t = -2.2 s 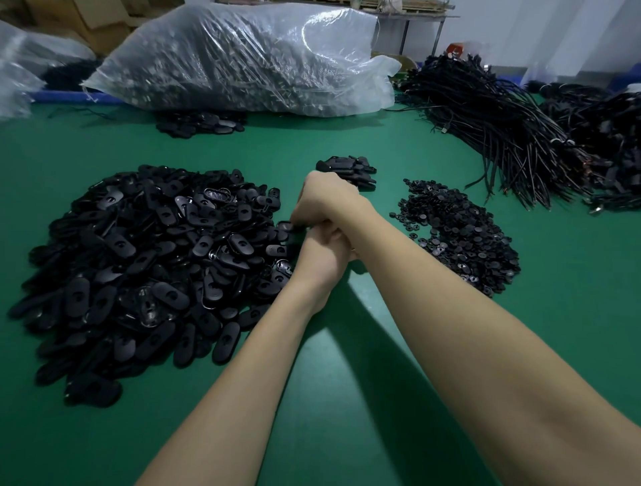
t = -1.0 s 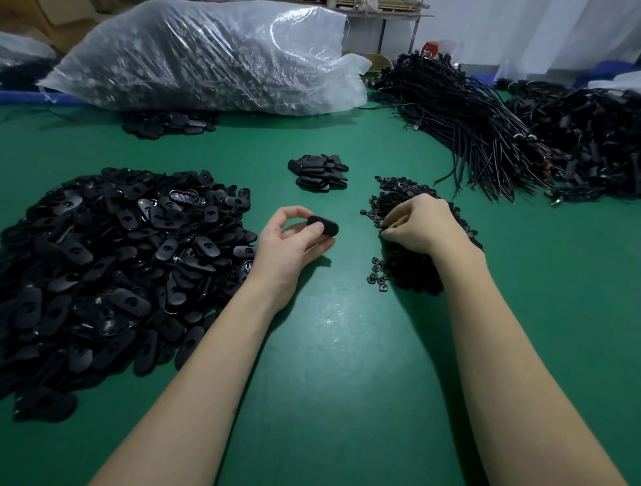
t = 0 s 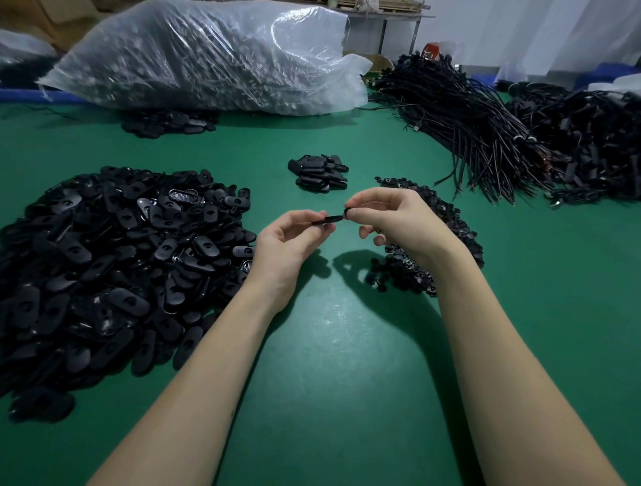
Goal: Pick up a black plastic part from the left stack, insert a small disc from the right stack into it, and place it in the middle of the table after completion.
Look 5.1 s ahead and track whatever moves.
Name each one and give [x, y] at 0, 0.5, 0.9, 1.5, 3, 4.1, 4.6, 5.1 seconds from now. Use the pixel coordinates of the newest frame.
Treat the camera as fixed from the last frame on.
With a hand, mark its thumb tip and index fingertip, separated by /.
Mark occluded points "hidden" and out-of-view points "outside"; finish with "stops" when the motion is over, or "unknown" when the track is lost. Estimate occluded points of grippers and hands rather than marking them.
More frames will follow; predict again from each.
black oval plastic shell with hole: hidden hidden hidden hidden hidden [243, 202] [293, 201] [335, 237]
left hand: [322, 230]/[322, 220] [329, 233]/[329, 219] [325, 222]/[332, 221] [324, 225]/[332, 217] [323, 229]/[319, 212] [334, 236]/[337, 238] [334, 228]/[321, 245] [323, 220]/[328, 224]
right hand: [348, 213]/[347, 210] [351, 219]/[350, 216] [354, 208]/[353, 200] [355, 212]/[353, 210] [343, 231]/[341, 231] [249, 202]/[250, 198] [296, 208]/[304, 207] [346, 248]/[340, 243]

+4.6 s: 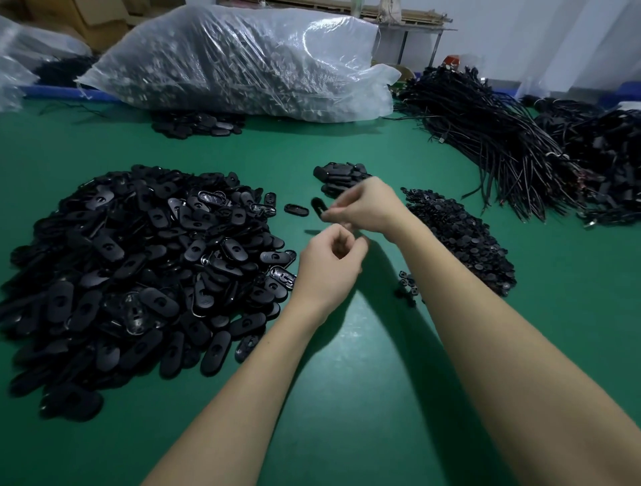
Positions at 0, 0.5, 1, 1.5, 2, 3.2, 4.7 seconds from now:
black oval plastic shell with hole: [320, 208] [364, 247] [364, 241] [366, 238] [364, 235] [364, 240] [361, 243]
left hand: [363, 238]/[351, 255] [353, 230]/[357, 234] [348, 240]/[359, 232] [351, 239]/[356, 228] [352, 235]/[360, 228] [357, 238]/[367, 232] [365, 252]/[364, 241]
right hand: [323, 215]/[331, 215] [375, 260]/[369, 254] [384, 229]/[375, 234] [379, 237]/[377, 227] [377, 233]/[374, 233] [371, 239]/[374, 238] [370, 251]/[374, 248]

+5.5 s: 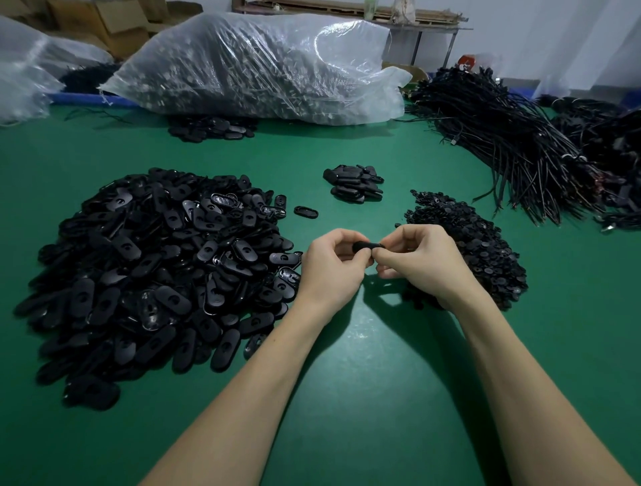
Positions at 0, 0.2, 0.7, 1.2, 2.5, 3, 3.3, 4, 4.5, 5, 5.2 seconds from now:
black oval plastic shell with hole: [368, 246] [368, 245] [375, 247] [377, 246] [372, 213] [369, 177] stops
black oval plastic shell with hole: hidden hidden hidden hidden hidden hidden hidden [271, 205] [285, 205] [359, 229] [368, 239]
left hand: [367, 252]/[368, 245] [368, 250]/[368, 243] [364, 246]/[373, 242] [365, 248]/[373, 240] [361, 240]/[357, 234] [366, 242]/[366, 238] [367, 243]/[367, 239] [330, 244]/[342, 248] [375, 254]/[381, 253] [353, 232]/[348, 231] [362, 238]/[364, 231]
right hand: [375, 256]/[380, 254] [378, 252]/[379, 246] [384, 249]/[377, 242] [383, 247]/[378, 239] [379, 221]/[380, 210] [361, 179]/[364, 169] [369, 181]/[371, 171] [279, 210]/[266, 204] [295, 201]/[285, 204] [368, 227]/[357, 225] [373, 236]/[365, 234]

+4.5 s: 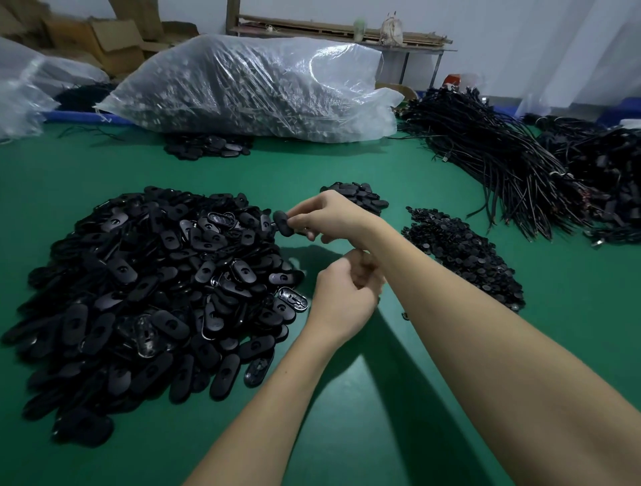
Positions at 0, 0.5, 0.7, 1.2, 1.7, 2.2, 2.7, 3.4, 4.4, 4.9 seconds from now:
black oval plastic shell with hole: [283, 223] [357, 248] [367, 257] [365, 254] [361, 249] [369, 246] [368, 243] [370, 245] [369, 250] [368, 252]
small black disc: hidden hidden hidden hidden [416, 253] [394, 242] [389, 242] [385, 243] hidden hidden
left hand: [374, 273]/[381, 272] [352, 251]/[347, 250] [362, 257]/[363, 250] [361, 262]/[352, 259] [352, 248]/[353, 244] [357, 248]/[356, 241] [358, 250]/[355, 246] [360, 251]/[358, 249] [365, 258]/[362, 253] [366, 262]/[364, 255]
right hand: [293, 220]/[284, 222] [366, 245]/[356, 243] [372, 255]/[364, 253] [409, 258]/[404, 254] [424, 256]/[416, 253] [397, 249]/[395, 241] [391, 247]/[390, 238] [385, 246]/[383, 242] [381, 245]/[378, 246] [380, 252]/[378, 249]

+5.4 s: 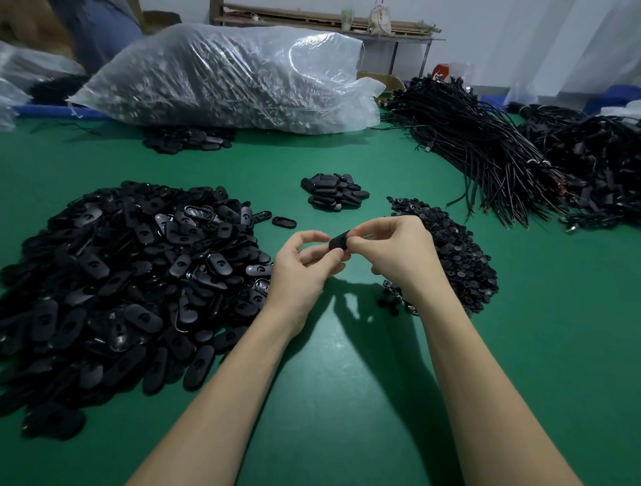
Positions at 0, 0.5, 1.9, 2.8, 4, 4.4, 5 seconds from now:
left hand: [341, 252]/[332, 240] [341, 251]/[344, 239] [344, 253]/[346, 250] [341, 254]/[345, 250] [336, 247]/[341, 237] [336, 241]/[342, 235] [335, 237]/[346, 234]
right hand: [354, 239]/[350, 238] [355, 240]/[353, 240] [353, 256]/[351, 247] [350, 257]/[349, 247] [353, 245]/[350, 242] stops

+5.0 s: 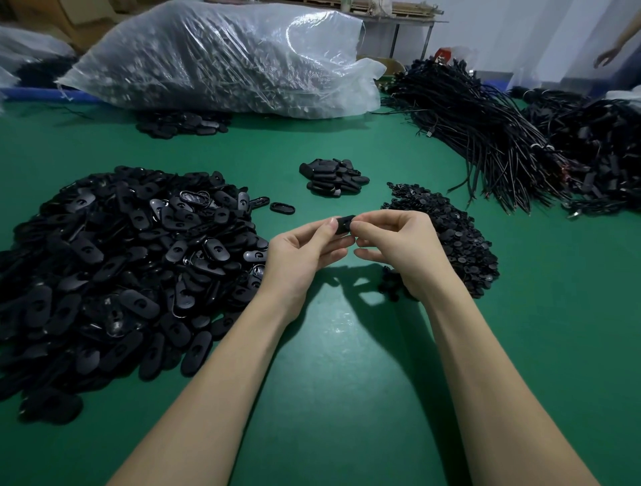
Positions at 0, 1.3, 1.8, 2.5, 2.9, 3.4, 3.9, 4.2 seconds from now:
black oval plastic shell with hole: [344, 224] [346, 234] [341, 237] [340, 240] [341, 235] [339, 236] [339, 227] [340, 228]
left hand: [334, 222]/[346, 219] [341, 238]/[348, 234] [343, 243]/[348, 238] [341, 246]/[346, 241] [344, 243]/[349, 237] [342, 244]/[346, 239] [336, 230]/[339, 223] [328, 228]/[340, 221]
right hand: [353, 227]/[352, 228] [347, 242]/[354, 235] [353, 243]/[354, 237] [355, 249]/[352, 243] [353, 243]/[353, 238] [348, 246]/[350, 241] [356, 235]/[360, 226] [356, 235]/[356, 225]

